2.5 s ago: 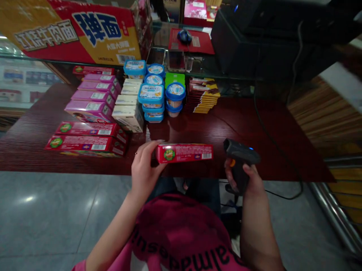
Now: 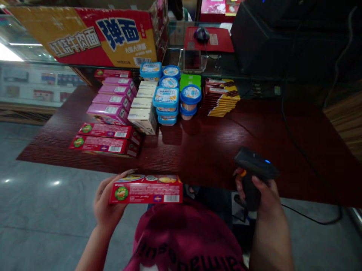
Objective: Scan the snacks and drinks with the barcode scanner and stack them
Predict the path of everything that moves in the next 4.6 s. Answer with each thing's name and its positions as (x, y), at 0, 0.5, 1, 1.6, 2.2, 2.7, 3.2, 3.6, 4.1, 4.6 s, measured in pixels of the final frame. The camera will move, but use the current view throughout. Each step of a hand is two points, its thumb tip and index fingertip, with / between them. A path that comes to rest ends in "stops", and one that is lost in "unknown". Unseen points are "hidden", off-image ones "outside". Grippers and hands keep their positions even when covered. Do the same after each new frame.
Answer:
red snack box: (147, 190) (91, 166) (92, 161) stops
red snack box: (113, 74) (113, 74) (113, 74) (113, 74) (112, 79) (47, 89) (21, 196) (191, 146) (201, 142) (203, 144)
left hand: (131, 188)/(122, 175) (89, 173)/(80, 166) (83, 174)/(71, 153) (78, 94)/(84, 90) (111, 90)/(103, 75) (56, 104)/(24, 92) (24, 210)/outside (179, 151)/(166, 134) (190, 151)/(177, 137) (190, 151)/(180, 139)
right hand: (248, 173)/(238, 171) (242, 169)/(240, 166) (240, 169)/(238, 167) (236, 174)/(239, 169) (236, 174)/(240, 167) (235, 173)/(236, 169) (235, 174)/(239, 168) (251, 173)/(238, 170) (247, 176)/(238, 173) (242, 176)/(235, 175)

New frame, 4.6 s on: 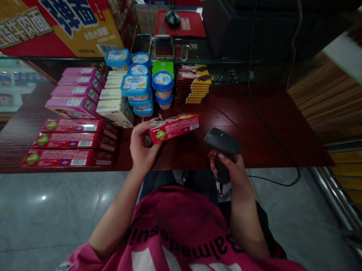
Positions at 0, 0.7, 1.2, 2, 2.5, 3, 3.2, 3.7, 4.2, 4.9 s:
red snack box: (62, 158) (62, 158) (62, 158) (62, 158) (62, 158) (62, 158) (62, 158) (36, 140) (44, 135) (39, 135)
red snack box: (175, 128) (120, 182) (65, 179) (64, 171) (67, 165) (54, 170) (58, 165) (42, 160) (46, 153) (39, 154)
red snack box: (68, 141) (68, 141) (68, 141) (68, 141) (68, 141) (68, 141) (68, 141) (49, 127) (58, 123) (54, 122)
red snack box: (74, 126) (74, 126) (74, 126) (74, 126) (74, 126) (74, 126) (74, 126) (63, 115) (68, 113) (65, 110)
left hand: (165, 137)/(153, 126) (104, 196)/(87, 173) (49, 193)/(26, 176) (50, 182)/(25, 170) (44, 172)/(23, 162) (107, 179)/(33, 175) (109, 169)/(33, 174) (91, 165)/(23, 165) (92, 160)/(37, 159) (44, 179)/(11, 166)
right hand: (215, 153)/(211, 154) (213, 152)/(211, 152) (210, 155)/(211, 151) stops

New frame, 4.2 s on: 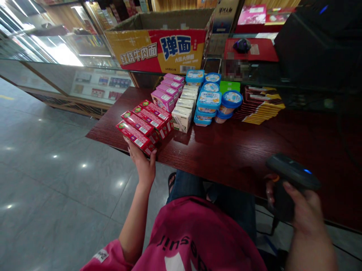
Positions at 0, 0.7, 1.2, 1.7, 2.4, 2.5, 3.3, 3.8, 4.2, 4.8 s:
black barcode scanner: (288, 179) (289, 180) (288, 181) (289, 181) (315, 165) (315, 161) (319, 166) (291, 162) (280, 156) (292, 158)
yellow and brown snack packet: hidden hidden hidden hidden (269, 103) (273, 101) (277, 122) (254, 131) (253, 132) (256, 128)
left hand: (156, 150)/(128, 139) (134, 154)/(118, 139) (137, 146)/(117, 118) (140, 145)/(107, 125) (253, 124)/(268, 105) (256, 115)/(271, 98) (255, 126)/(260, 120) (242, 132)/(242, 129) stops
right hand: (276, 182)/(270, 177) (275, 182)/(272, 178) (275, 184)/(272, 180) (279, 182)/(274, 182) (315, 165)/(292, 164) (318, 160)/(293, 161) (320, 167)/(296, 167) (289, 164)/(271, 164) (268, 159)/(267, 169) (283, 161)/(274, 166)

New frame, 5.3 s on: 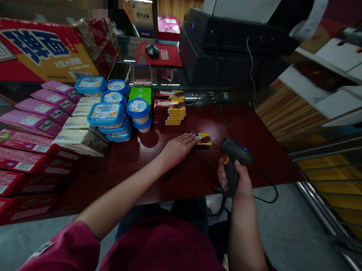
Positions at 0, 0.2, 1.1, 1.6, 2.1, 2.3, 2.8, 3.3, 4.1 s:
black barcode scanner: (234, 158) (232, 158) (231, 157) (221, 158) (212, 158) (208, 160) (201, 159) (203, 159) (233, 158)
yellow and brown snack packet: (201, 139) (204, 123) (203, 108) stops
yellow and brown snack packet: hidden hidden hidden (171, 104) (182, 125) (175, 139) (178, 139) (178, 138) (206, 113)
left hand: (188, 145)/(198, 139) (195, 129)/(203, 124) (197, 117)/(203, 109) (172, 114)/(175, 97) (171, 130)/(175, 121) (169, 139)/(173, 132) (173, 138)/(176, 133) (172, 138)/(175, 131) (201, 119)/(209, 114)
right hand: (234, 160)/(221, 161) (230, 160)/(219, 161) (230, 158)/(218, 160) (220, 159)/(209, 162) (210, 162)/(200, 163) (205, 165)/(197, 164) (199, 161)/(194, 166) (202, 162)/(195, 165) (235, 158)/(219, 160)

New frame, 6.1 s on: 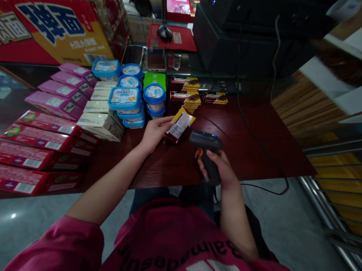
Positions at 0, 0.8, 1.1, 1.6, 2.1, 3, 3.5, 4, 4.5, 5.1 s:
black barcode scanner: (207, 147) (205, 145) (209, 146) (249, 145) (253, 143) (248, 142) (248, 145) (219, 142) (231, 143) (245, 143)
yellow and brown snack packet: (179, 125) (181, 128) (182, 127) (220, 110) (221, 98) (221, 98) (218, 99) stops
yellow and brown snack packet: hidden hidden hidden hidden hidden hidden (187, 99) (190, 122) (190, 121) (204, 119)
left hand: (176, 122)/(177, 117) (177, 124)/(180, 119) (177, 123)/(179, 118) (211, 115)/(221, 108) (218, 103)/(225, 100) (216, 112)/(224, 106) (183, 107)/(188, 93) (184, 120)/(185, 118) (183, 117)/(183, 116) (195, 125)/(201, 118)
right hand: (206, 150)/(198, 155) (203, 147)/(198, 154) (208, 148)/(200, 154) (249, 145)/(234, 147) (256, 143)/(238, 143) (250, 142)/(234, 143) (252, 150)/(233, 149) (212, 154)/(214, 153) unknown

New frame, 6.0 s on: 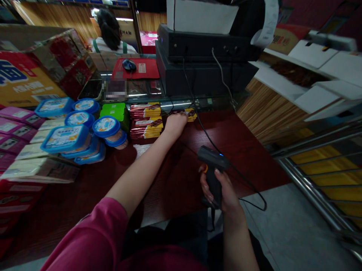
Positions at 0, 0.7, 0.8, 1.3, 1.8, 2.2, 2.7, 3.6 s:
black barcode scanner: (213, 166) (213, 167) (210, 169) (183, 170) (169, 172) (166, 172) (197, 172) (206, 169)
yellow and brown snack packet: hidden hidden (148, 120) (153, 144) (147, 151) (147, 152) (162, 139) (185, 116)
left hand: (183, 117)/(186, 116) (178, 120)/(184, 113) (168, 123)/(173, 112) (143, 149)/(152, 140) (140, 145)/(146, 139) (141, 145)/(148, 140) (153, 147)/(159, 134) (180, 118)/(191, 113)
right hand: (213, 168)/(201, 170) (213, 170)/(200, 171) (210, 171)/(198, 172) (179, 176)/(173, 177) (158, 186)/(166, 190) (157, 186)/(165, 192) (190, 179)/(186, 179) (207, 172)/(195, 175)

